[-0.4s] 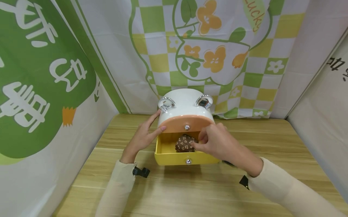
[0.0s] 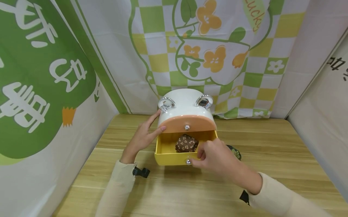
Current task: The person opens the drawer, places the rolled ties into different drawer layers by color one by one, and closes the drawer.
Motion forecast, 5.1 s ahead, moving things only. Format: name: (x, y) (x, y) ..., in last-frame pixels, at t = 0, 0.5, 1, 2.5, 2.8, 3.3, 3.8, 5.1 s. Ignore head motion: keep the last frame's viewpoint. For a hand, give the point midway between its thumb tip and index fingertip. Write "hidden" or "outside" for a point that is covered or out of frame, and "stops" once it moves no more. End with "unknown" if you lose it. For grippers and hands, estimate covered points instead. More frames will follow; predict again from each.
yellow drawer with silver knob: (188, 153) (188, 153) (188, 153) (187, 150) (188, 148) (187, 144) (187, 141) (187, 139)
right hand: (190, 161) (186, 167) (185, 167) (185, 161) (185, 159) (185, 152) (184, 149) (183, 144)

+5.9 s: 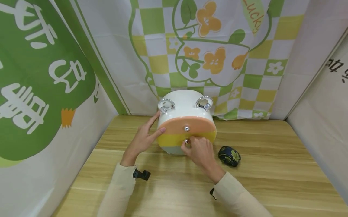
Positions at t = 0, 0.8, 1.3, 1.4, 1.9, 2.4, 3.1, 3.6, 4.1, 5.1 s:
gray-green drawer with silver knob: (184, 151) (186, 150) (186, 150) (186, 150) (186, 150) (186, 150) (187, 152) (187, 154) (187, 157) (187, 161)
right hand: (184, 146) (184, 154) (182, 155) (182, 155) (182, 155) (182, 155) (183, 159) (183, 162) (184, 167) (184, 174)

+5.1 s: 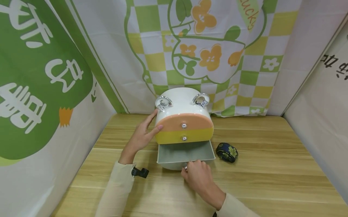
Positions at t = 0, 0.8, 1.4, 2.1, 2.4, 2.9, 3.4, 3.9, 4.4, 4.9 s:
navy and green floral rolled tie: (227, 153) (227, 153) (227, 153) (227, 153) (227, 153) (227, 153) (227, 152) (227, 150) (228, 147) (227, 145)
right hand: (182, 170) (183, 174) (196, 176) (226, 160) (227, 153) (224, 153) (222, 152) (224, 150) (225, 146) (223, 145)

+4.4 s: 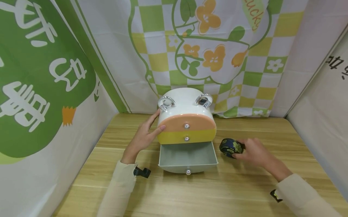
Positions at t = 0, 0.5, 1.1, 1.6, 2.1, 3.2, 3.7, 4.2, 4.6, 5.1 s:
navy and green floral rolled tie: (231, 148) (229, 146) (219, 145) (207, 147) (198, 151) (188, 153) stops
right hand: (228, 147) (226, 146) (214, 145) (203, 148) (193, 149) (186, 156) (187, 157) (185, 157) (185, 155) (193, 156)

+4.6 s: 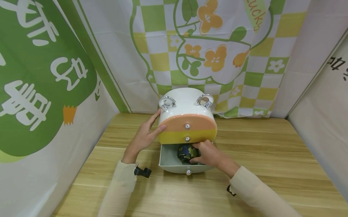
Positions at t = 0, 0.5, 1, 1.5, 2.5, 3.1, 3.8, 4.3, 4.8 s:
gray-green drawer with silver knob: (189, 160) (189, 160) (189, 160) (189, 160) (188, 160) (188, 158) (188, 154) (187, 151) (187, 149)
right hand: (186, 155) (193, 156) (193, 164) (188, 175) (186, 175) (186, 172) (186, 164) (185, 158) (185, 155)

